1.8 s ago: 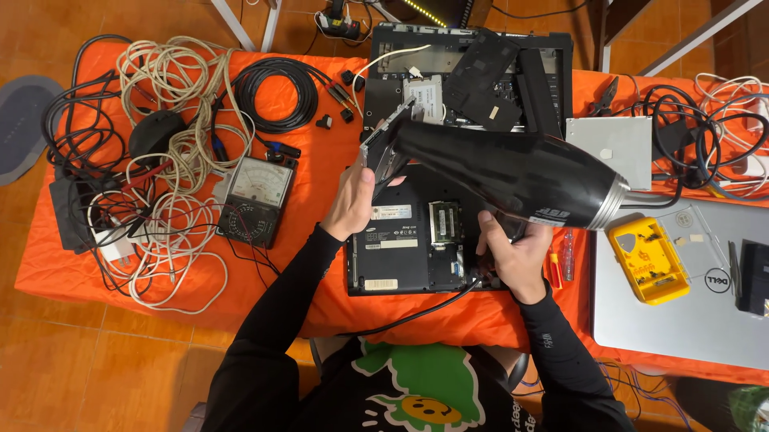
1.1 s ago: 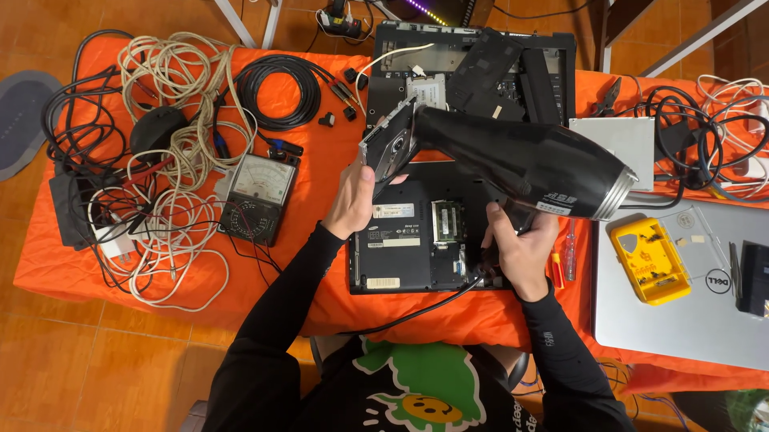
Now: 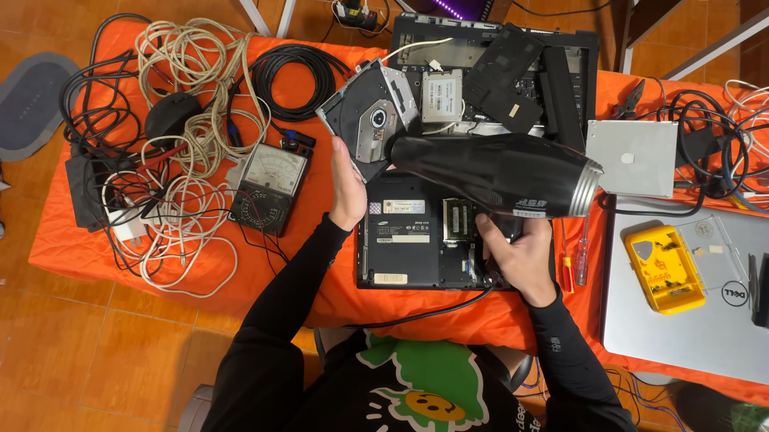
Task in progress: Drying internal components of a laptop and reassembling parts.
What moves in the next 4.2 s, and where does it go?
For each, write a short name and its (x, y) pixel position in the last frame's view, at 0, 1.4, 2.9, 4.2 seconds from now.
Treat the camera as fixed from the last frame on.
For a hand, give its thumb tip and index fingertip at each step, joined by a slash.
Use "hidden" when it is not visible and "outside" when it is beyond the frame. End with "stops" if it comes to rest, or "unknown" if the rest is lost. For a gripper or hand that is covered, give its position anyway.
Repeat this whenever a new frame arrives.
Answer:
black hair dryer: (502, 173) (524, 165) (537, 178) (506, 172)
open laptop optical disc drive: (367, 119) (386, 130) (408, 123) (379, 124)
left hand: (337, 147)/(360, 135) (360, 148)/(398, 140) (386, 157)/(404, 134) (353, 153)/(364, 170)
right hand: (482, 219)/(489, 217) (494, 212)/(501, 209) (498, 218)/(497, 221) (483, 220)/(489, 221)

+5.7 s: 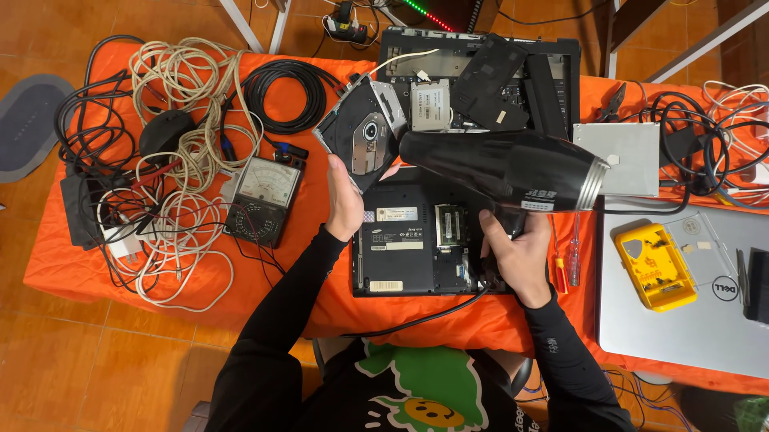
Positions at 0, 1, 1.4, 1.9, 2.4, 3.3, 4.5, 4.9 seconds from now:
black hair dryer: (509, 168) (508, 169) (510, 167) (505, 171) (508, 170) (512, 170) (540, 156) (537, 153)
open laptop optical disc drive: (362, 131) (373, 131) (372, 134) (372, 131) (372, 130) (372, 130) (385, 138) (386, 136)
left hand: (333, 156)/(382, 157) (343, 154)/(359, 175) (343, 153)/(364, 173) (344, 154)/(354, 176) (343, 155)/(374, 168) (344, 149)/(391, 155) (350, 154)/(383, 156) (363, 149)/(383, 153)
right hand: (484, 213)/(493, 203) (480, 216)/(486, 218) (484, 213)/(492, 213) (478, 219)/(485, 218) (482, 217)/(491, 217) (485, 215)/(493, 214) (501, 204)/(510, 199) (492, 206)/(505, 189)

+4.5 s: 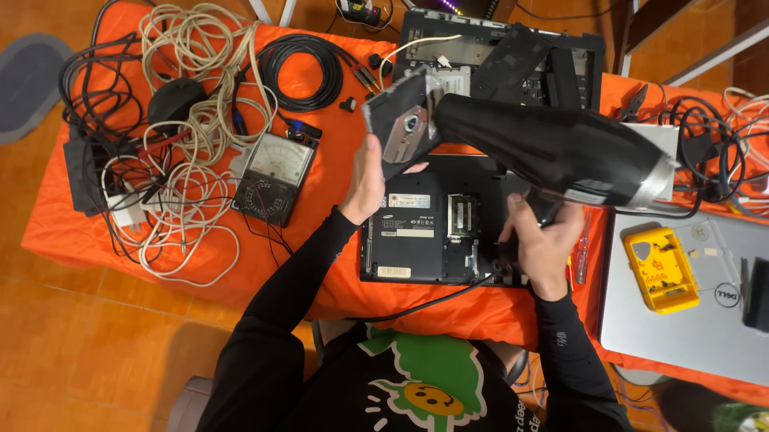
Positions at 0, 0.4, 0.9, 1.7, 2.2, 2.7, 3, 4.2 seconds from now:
black hair dryer: (561, 150) (561, 146) (507, 165) (370, 26) (322, 78) (303, 102) stops
open laptop optical disc drive: (402, 122) (403, 121) (398, 95) (218, 131) (287, 150) (408, 114) (483, 141) (487, 155)
left hand: (367, 136)/(398, 141) (380, 132)/(397, 139) (367, 123)/(369, 98) (268, 158)/(185, 184) (300, 178)/(236, 176) (346, 115)/(364, 88) (461, 150)/(464, 126) (467, 178)/(469, 152)
right hand: (517, 197)/(527, 193) (510, 198)/(525, 181) (480, 215)/(496, 199) (375, 87)/(382, 80) (324, 104)/(335, 115) (517, 100)/(464, 118) (504, 167)/(496, 157) (505, 182)/(503, 161)

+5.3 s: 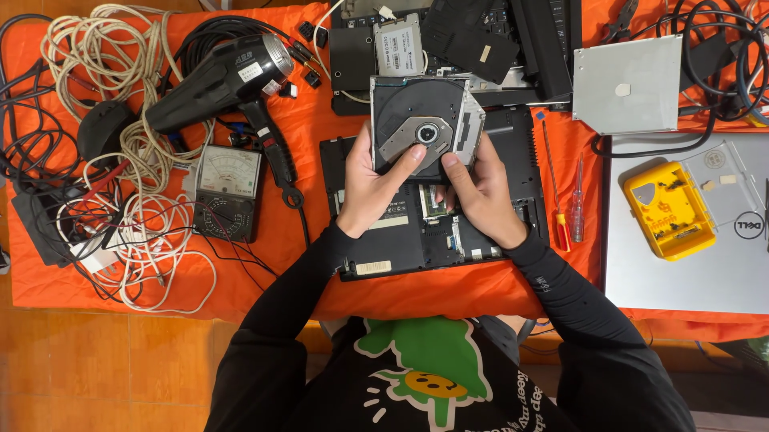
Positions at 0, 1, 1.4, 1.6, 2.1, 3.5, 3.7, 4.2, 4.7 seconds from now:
open laptop optical disc drive: (424, 127) (444, 145) (449, 148) (445, 148) (449, 149) (418, 128) stops
left hand: (419, 149)/(408, 124) (433, 177)/(421, 148) (435, 182)/(423, 149) (434, 183)/(421, 152) (435, 186)/(424, 155) (384, 159)/(397, 136) (382, 156)/(396, 144) (380, 155)/(398, 143) (386, 157)/(403, 139)
right hand: (447, 157)/(445, 133) (445, 160)/(461, 122) (460, 154)/(461, 132) (444, 166)/(463, 127) (450, 160)/(472, 122) (437, 179)/(424, 154) (429, 191)/(414, 166) (439, 176)/(423, 152) (430, 192)/(414, 172)

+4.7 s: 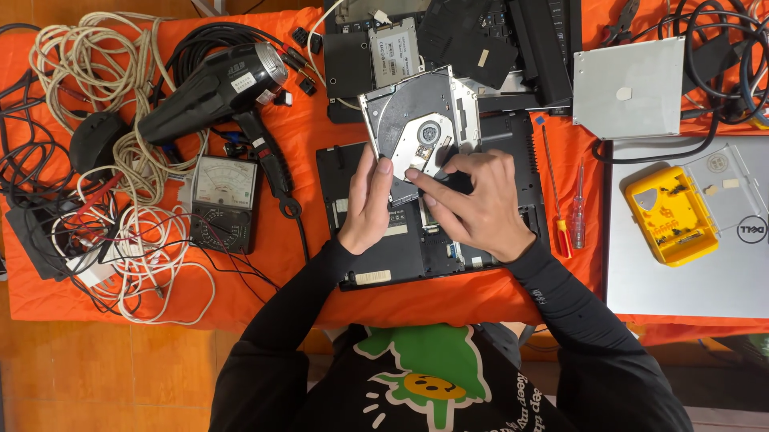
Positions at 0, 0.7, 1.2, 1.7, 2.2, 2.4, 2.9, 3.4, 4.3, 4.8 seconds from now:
left hand: (385, 162)/(401, 143) (383, 163)/(399, 138) (383, 164)/(397, 138) (403, 168)/(396, 124) (414, 167)/(399, 124) (414, 169)/(399, 124) (413, 173)/(399, 124) (416, 167)/(402, 129) (376, 161)/(385, 122) (375, 168)/(384, 124)
right hand: (429, 197)/(413, 177) (431, 197)/(415, 177) (433, 197)/(417, 177) (456, 165)/(473, 115) (448, 169)/(465, 126) (450, 168)/(467, 126) (453, 166)/(467, 124) (447, 170)/(462, 134) (437, 182)/(426, 157) (432, 185)/(419, 160)

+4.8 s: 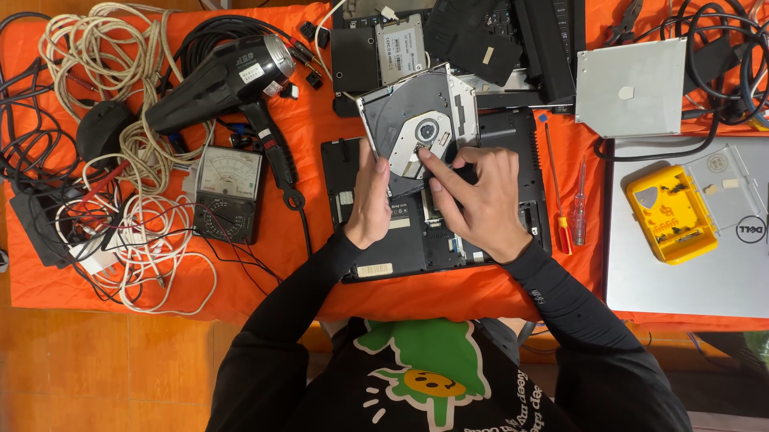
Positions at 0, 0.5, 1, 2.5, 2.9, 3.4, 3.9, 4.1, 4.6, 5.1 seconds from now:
left hand: (378, 161)/(387, 120) (359, 153)/(382, 116) (359, 151)/(389, 117) (372, 152)/(389, 118) stops
right hand: (434, 180)/(422, 154) (432, 182)/(421, 153) (434, 178)/(425, 150) (433, 183)/(418, 156) (427, 189)/(413, 163) (428, 192)/(411, 166) (432, 189)/(415, 166) (436, 178)/(422, 153) (432, 185)/(418, 158) (430, 187)/(415, 160)

